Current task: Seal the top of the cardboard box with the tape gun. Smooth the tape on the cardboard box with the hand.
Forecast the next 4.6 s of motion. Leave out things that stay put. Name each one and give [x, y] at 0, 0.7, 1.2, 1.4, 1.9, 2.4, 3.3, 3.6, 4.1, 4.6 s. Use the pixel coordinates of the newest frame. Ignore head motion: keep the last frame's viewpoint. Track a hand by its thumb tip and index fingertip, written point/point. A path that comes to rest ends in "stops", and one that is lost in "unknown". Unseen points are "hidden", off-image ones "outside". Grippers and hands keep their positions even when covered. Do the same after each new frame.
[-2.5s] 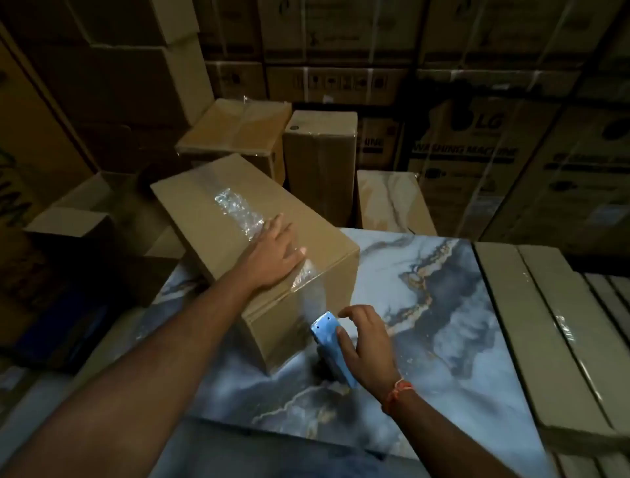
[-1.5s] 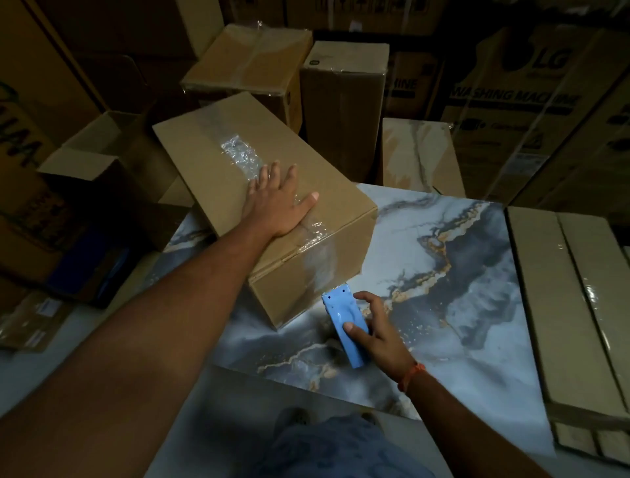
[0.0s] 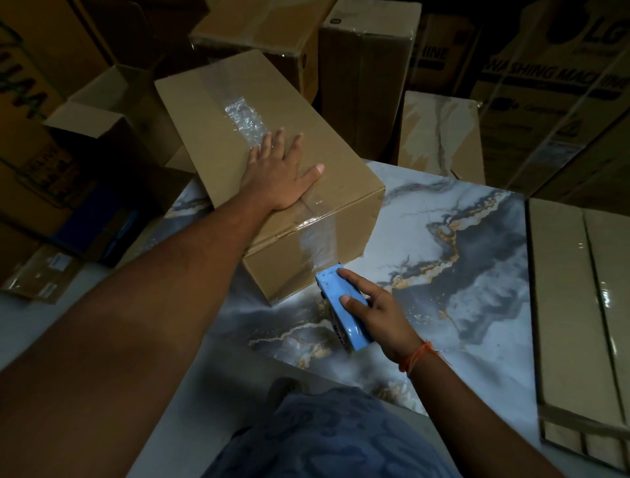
blue tape gun: [343, 306] [346, 315] [353, 338] [356, 331] [419, 309] [419, 325] stops
right hand: [343, 297]/[340, 272] [347, 309]/[344, 281] [355, 330]/[353, 317] [357, 328]/[355, 310] [405, 338]/[393, 304] [375, 319]/[391, 294] [332, 262]/[325, 265] [328, 262]/[338, 260] [321, 262]/[330, 262] [290, 245]/[332, 227]

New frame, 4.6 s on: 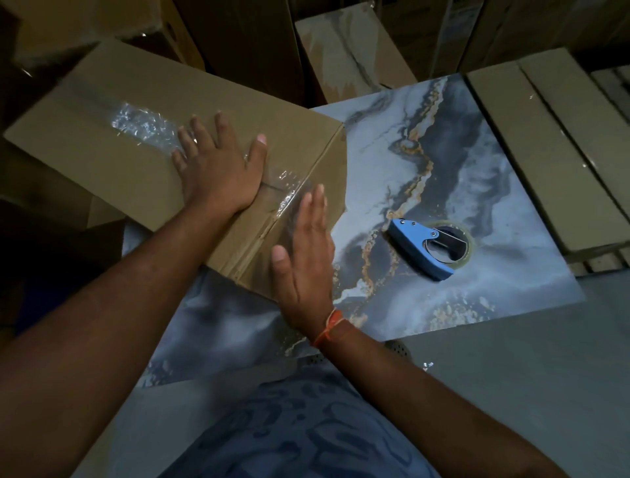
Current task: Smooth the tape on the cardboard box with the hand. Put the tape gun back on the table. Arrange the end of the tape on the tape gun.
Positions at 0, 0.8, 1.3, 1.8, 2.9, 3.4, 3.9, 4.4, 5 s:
blue tape gun: [431, 248] [431, 248] [431, 248] [431, 248] [431, 248] [426, 246] [420, 238] [410, 220] [414, 215]
left hand: [257, 138]/[215, 114] [274, 193]/[296, 153] [197, 127]/[179, 92] [259, 165]/[252, 117] [320, 219]/[305, 163] [405, 257]/[407, 245] [431, 251]/[422, 232] [429, 227]/[435, 207] [429, 227]/[436, 207]
right hand: [281, 238]/[311, 196] [265, 241]/[292, 194] [260, 240]/[280, 197] [282, 235]/[316, 199] [393, 258]/[390, 242] [443, 279]/[447, 254] [441, 265]/[450, 252] [429, 258]/[445, 242] [476, 169]/[465, 165]

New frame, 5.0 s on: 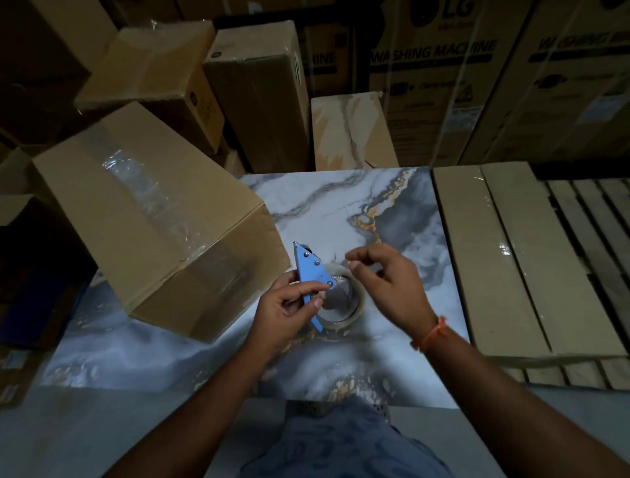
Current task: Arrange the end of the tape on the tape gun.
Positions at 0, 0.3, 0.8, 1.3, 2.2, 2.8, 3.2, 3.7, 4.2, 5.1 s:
blue tape gun: [325, 287] [327, 285] [324, 280] [321, 277] [313, 281] [308, 283] [312, 281] [316, 277] [320, 278] [311, 304]
left hand: [320, 301]/[325, 285] [320, 298]/[327, 284] [325, 298]/[334, 285] [321, 298]/[335, 288] [318, 307]/[329, 299] [305, 310]/[317, 305] [308, 310]/[322, 302] [309, 309]/[326, 301] [311, 311]/[327, 305] [300, 333]/[314, 330]
right hand: [355, 262]/[349, 256] [349, 250]/[336, 251] [340, 245]/[330, 257] [331, 243]/[346, 266] [329, 254]/[330, 268] [333, 263]/[333, 275] [338, 261]/[337, 268] [352, 258]/[349, 268] [358, 261]/[355, 271] [407, 258]/[402, 264]

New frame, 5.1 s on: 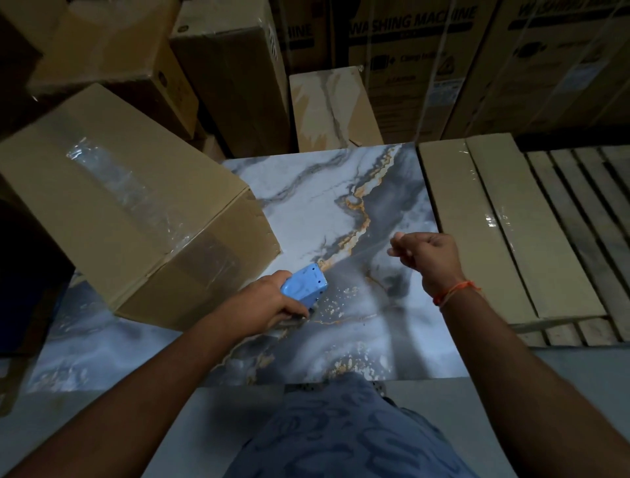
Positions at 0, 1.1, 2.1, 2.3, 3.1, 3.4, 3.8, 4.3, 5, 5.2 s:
blue tape gun: [304, 289] [364, 284] [351, 282] stops
left hand: [295, 318]/[309, 314] [357, 303]/[370, 300] [361, 265]/[363, 256] [358, 261]/[362, 253] [368, 242]/[373, 241] [369, 238]/[371, 240] [370, 243]/[371, 248] [367, 243]/[371, 234] [361, 248]/[364, 243] [359, 247]/[364, 243]
right hand: [398, 235]/[393, 243] [451, 217]/[451, 228] [398, 240]/[394, 237] [389, 246]/[386, 241] [382, 247]/[381, 240] [388, 254]/[418, 228] [381, 259]/[402, 247] [382, 258]/[397, 259] [372, 264]/[379, 252] [371, 263]/[377, 254]

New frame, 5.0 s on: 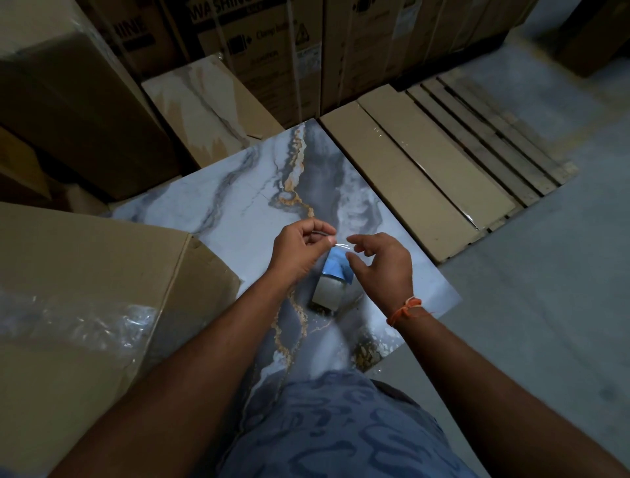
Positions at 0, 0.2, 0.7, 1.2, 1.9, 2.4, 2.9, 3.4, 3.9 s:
blue tape gun: [333, 279] [333, 279] [333, 279] [333, 279] [334, 278] [334, 278] [334, 279] [332, 252] [325, 268]
left hand: [332, 242]/[334, 236] [330, 242]/[334, 236] [331, 257]/[334, 244] [330, 260]/[331, 260] [335, 266]/[342, 264] [334, 268]/[338, 263] [335, 272]/[339, 265] [335, 274]/[342, 263] [329, 300]/[336, 293]
right hand: [350, 253]/[350, 238] [349, 252]/[350, 241] [346, 258]/[344, 250] [348, 277]/[345, 273] [353, 272]/[350, 270] [347, 275]/[348, 269] [350, 279]/[346, 272] [339, 288]/[340, 276] [359, 306]/[355, 298]

